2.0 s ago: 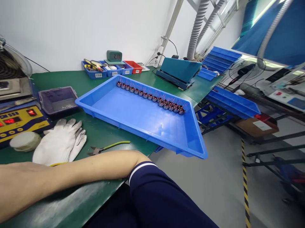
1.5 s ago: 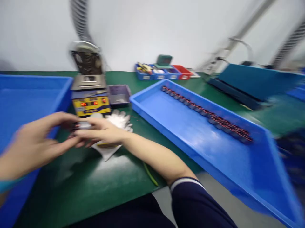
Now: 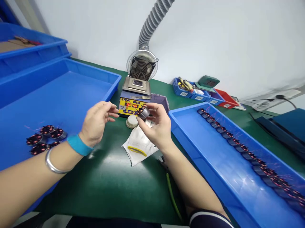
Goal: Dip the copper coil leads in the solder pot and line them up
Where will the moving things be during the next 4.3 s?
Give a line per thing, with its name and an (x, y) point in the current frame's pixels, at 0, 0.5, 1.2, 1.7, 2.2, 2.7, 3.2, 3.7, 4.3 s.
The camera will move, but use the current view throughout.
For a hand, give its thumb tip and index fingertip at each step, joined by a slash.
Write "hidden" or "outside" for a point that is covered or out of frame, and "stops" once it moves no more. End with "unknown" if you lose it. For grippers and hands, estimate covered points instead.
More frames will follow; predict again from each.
copper wound coil: (143, 113) (135, 121) (132, 124) (138, 118) (153, 78) (149, 78) (149, 78) (156, 79) (185, 113)
left hand: (112, 100)/(115, 107) (129, 113)/(124, 120) (130, 117)/(123, 118) (114, 102)/(112, 107) (140, 145)/(138, 136) (141, 152)/(140, 138) (141, 152)/(140, 139) (140, 156)/(140, 141) (141, 157)/(138, 141)
right hand: (138, 118)/(144, 106) (128, 126)/(134, 113) (121, 132)/(127, 119) (133, 118)/(134, 113) (148, 71)/(154, 80) (144, 71)/(150, 76) (143, 72)/(150, 76) (149, 65)/(153, 80) (182, 118)/(177, 108)

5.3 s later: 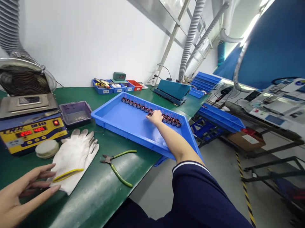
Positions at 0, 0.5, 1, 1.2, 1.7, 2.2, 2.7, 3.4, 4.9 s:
copper wound coil: hidden hidden hidden hidden (44, 172) (38, 179) (36, 184) (34, 184) (31, 188)

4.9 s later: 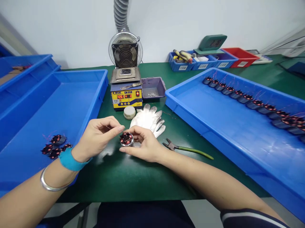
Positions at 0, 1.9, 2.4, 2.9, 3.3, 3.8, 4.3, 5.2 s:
copper wound coil: (126, 139) (126, 59) (125, 60) (125, 51) (141, 99) (149, 136) (132, 147) (130, 168)
left hand: (126, 127)/(123, 131) (137, 156)/(137, 144) (138, 157)/(137, 145) (137, 154)/(136, 145) (134, 142)/(135, 133) (142, 151)/(141, 132) (142, 154)/(143, 143) (141, 180)/(144, 163)
right hand: (120, 153)/(125, 137) (121, 55)/(128, 54) (120, 57)/(127, 57) (116, 43)/(124, 48) (137, 100)/(138, 96) (142, 144)/(146, 129) (144, 163)/(151, 136) (185, 161)/(174, 143)

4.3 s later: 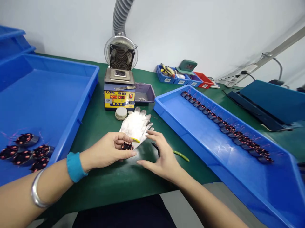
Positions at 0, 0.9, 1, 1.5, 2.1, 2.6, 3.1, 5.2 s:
copper wound coil: (127, 147) (124, 168) (124, 169) (124, 177) (122, 177) (122, 178) (122, 180) (146, 168)
green-handled wire cutters: (172, 153) (159, 152) (160, 155) (153, 170) (152, 168) (153, 169) (152, 166) (169, 149)
left hand: (138, 153)/(136, 143) (136, 178)/(136, 163) (135, 181)/(137, 163) (136, 192)/(138, 168) (134, 196)/(140, 169) (133, 198)/(139, 170) (134, 198)/(137, 171) unknown
right hand: (137, 162)/(144, 137) (168, 159)/(161, 144) (168, 161)/(157, 144) (164, 177)/(146, 164) (160, 175)/(144, 169) (159, 174)/(145, 172) (158, 172)/(145, 164) (143, 183)/(144, 169)

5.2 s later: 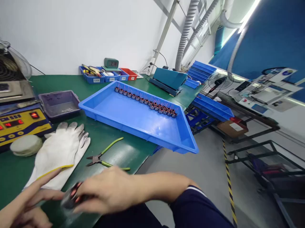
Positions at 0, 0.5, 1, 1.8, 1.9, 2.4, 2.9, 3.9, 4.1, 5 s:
copper wound coil: (74, 196) (146, 104) hidden hidden hidden hidden hidden hidden hidden hidden
copper wound coil: hidden hidden hidden hidden hidden (3, 177) (16, 173) (20, 172) (20, 169) (15, 178)
right hand: (69, 220)/(74, 198) (145, 106)/(146, 104) (131, 97)/(133, 93) (55, 178)/(18, 170) (31, 201)/outside (14, 187)/(2, 167) (10, 187)/(9, 168) (4, 189)/(14, 168) outside/(16, 165) (0, 196)/(13, 172)

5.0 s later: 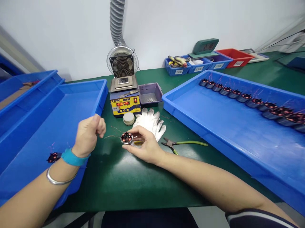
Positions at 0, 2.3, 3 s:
copper wound coil: (126, 138) (118, 70) hidden
left hand: (99, 114)/(98, 131) (131, 155)/(132, 145) (131, 155)/(131, 146)
right hand: (123, 146)/(127, 135) (114, 67)/(121, 65) unknown

